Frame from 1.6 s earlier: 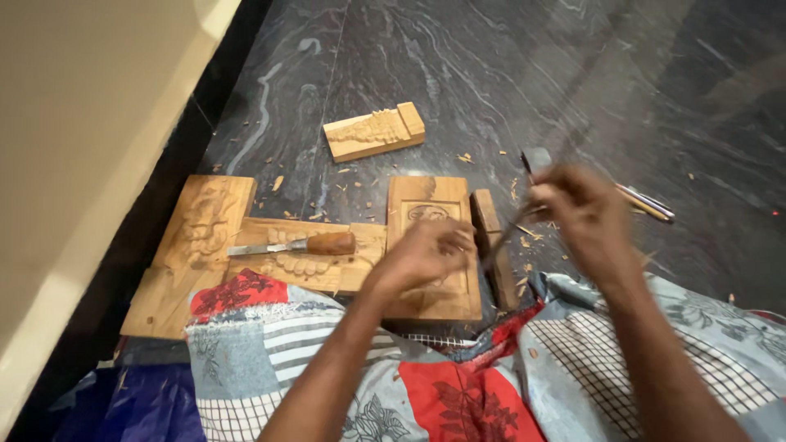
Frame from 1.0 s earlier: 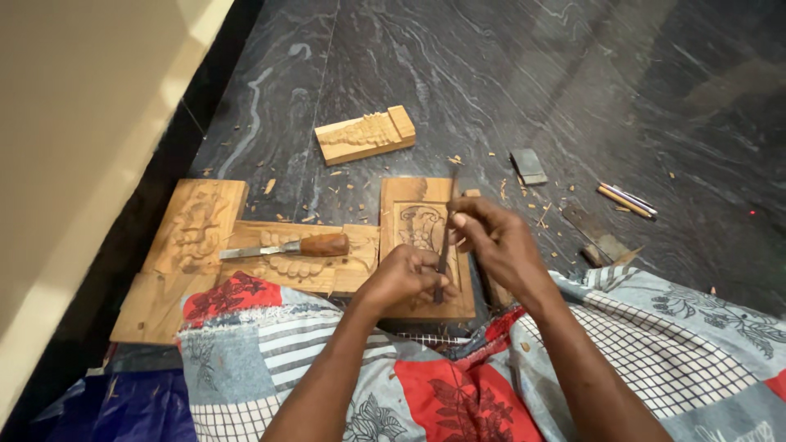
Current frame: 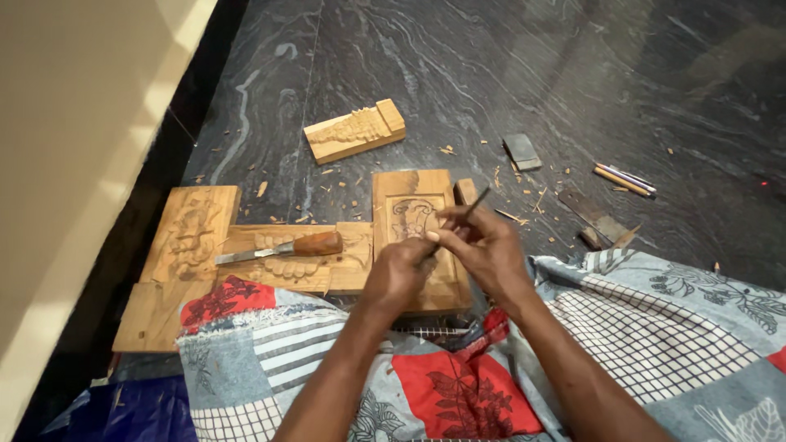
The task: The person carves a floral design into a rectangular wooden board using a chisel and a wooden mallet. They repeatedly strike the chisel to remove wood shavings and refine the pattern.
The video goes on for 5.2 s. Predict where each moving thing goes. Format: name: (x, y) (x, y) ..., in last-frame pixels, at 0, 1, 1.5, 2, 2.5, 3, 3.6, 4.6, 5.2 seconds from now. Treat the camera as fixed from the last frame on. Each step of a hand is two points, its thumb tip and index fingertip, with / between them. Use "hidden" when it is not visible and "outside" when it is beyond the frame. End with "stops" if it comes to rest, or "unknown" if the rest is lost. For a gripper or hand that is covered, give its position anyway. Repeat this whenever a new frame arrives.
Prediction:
thin dark metal chisel: (457, 223) (409, 217) (415, 218) (427, 220) (436, 227) (423, 236) (395, 220) (418, 230) (417, 233)
wooden block mallet: (470, 203) (476, 235) (495, 239) (524, 183) (494, 135) (516, 182) (560, 209) (607, 144) (451, 159)
left hand: (437, 262)/(437, 246) (419, 259)/(423, 252) (418, 263)/(427, 251) (422, 264)/(432, 256) (420, 267)/(427, 262) (420, 268)/(424, 260) (413, 256)/(419, 250) (412, 263)/(417, 261) (416, 267)/(417, 264)
right hand: (440, 232)/(444, 218) (470, 261)/(491, 239) (499, 241)/(490, 248) (510, 221)/(537, 195) (525, 169)/(535, 137) (523, 235)/(551, 201) (531, 260)/(565, 229) (553, 207)/(602, 173) (499, 186)/(499, 154)

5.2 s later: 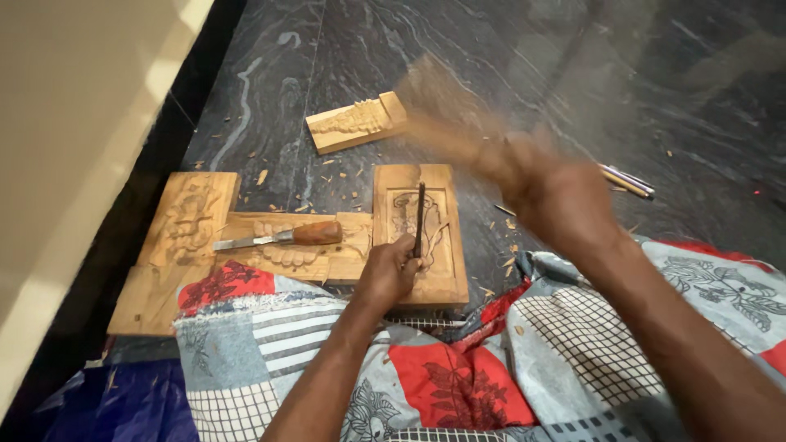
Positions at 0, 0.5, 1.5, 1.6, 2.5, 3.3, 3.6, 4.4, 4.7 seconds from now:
thin dark metal chisel: (420, 225) (333, 205) (382, 205) (386, 204) (406, 211) (414, 214) (418, 214) (349, 194) (400, 211)
wooden block mallet: (473, 135) (613, 183) (590, 191) (588, 192) (584, 192) (599, 158) (471, 105) (598, 179) (573, 196)
left hand: (418, 259)/(419, 255) (374, 227)/(374, 219) (404, 240)/(404, 233) (406, 243)/(407, 237) (412, 254)/(412, 250) (413, 254)/(415, 253) (412, 254)/(412, 251) (388, 230)/(388, 223) (408, 252)/(411, 245)
right hand: (506, 178)/(508, 145) (557, 243)/(584, 229) (541, 251)/(570, 236) (540, 250)/(568, 233) (537, 251)/(567, 231) (545, 225)/(584, 195) (510, 151)/(539, 128) (550, 244)/(579, 217) (535, 256)/(562, 235)

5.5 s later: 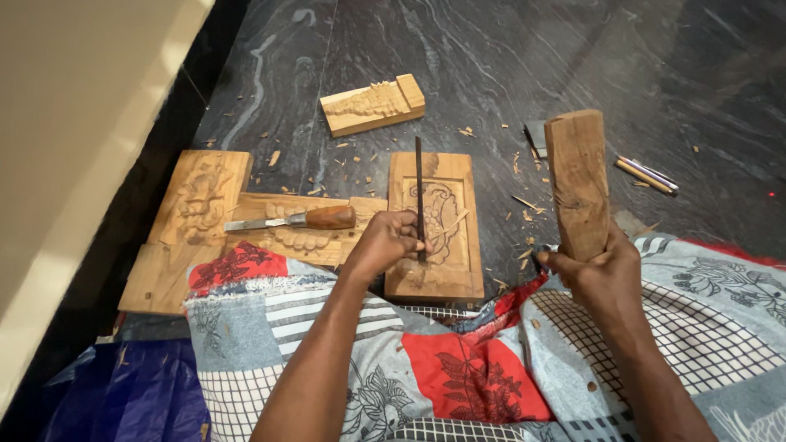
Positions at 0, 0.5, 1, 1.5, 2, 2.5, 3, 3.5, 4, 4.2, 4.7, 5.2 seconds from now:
thin dark metal chisel: (420, 199) (432, 207) (431, 203) (436, 212) (417, 206) (409, 198) (412, 198) (418, 201) (422, 203) (416, 201) (426, 205) (430, 212)
wooden block mallet: (580, 193) (602, 162) (685, 79) (645, 50) (591, 196) (602, 197) (591, 199) (586, 199) (582, 189) (646, 118) (463, 123) (484, 92)
right hand: (542, 256)/(578, 223) (549, 230)/(596, 190) (581, 115)/(625, 106) (565, 118)/(608, 88) (549, 260)/(581, 233) (554, 259)/(579, 245) (545, 262)/(572, 241) (543, 263)/(570, 246) (540, 256)/(572, 223) (570, 208)/(608, 179) (507, 161)/(512, 116) (513, 152)/(521, 102)

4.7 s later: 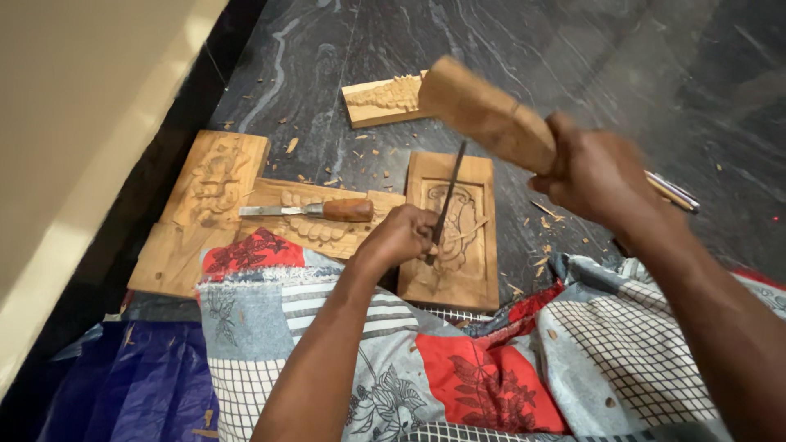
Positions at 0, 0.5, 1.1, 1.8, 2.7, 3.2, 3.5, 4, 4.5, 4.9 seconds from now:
thin dark metal chisel: (447, 203) (450, 210) (377, 166) (389, 188) (395, 210) (392, 208) (393, 208) (437, 220) stops
wooden block mallet: (497, 122) (524, 91) (519, 216) (506, 201) (593, 193) (592, 194) (591, 193) (608, 171) (553, 180) (518, 198)
left hand: (430, 245)/(446, 234) (433, 250)/(440, 246) (414, 204)/(412, 195) (416, 228)/(417, 222) (419, 228)/(424, 229) (415, 229)/(423, 228) (416, 230)/(423, 229) (442, 235)/(446, 233) stops
right hand: (540, 165)/(550, 118) (548, 156)/(562, 105) (491, 262)/(509, 255) (487, 245)/(505, 229) (544, 240)/(565, 230) (547, 244)/(564, 235) (545, 246)/(564, 237) (550, 236)/(591, 203) (540, 241)/(583, 212) (562, 249)/(583, 222)

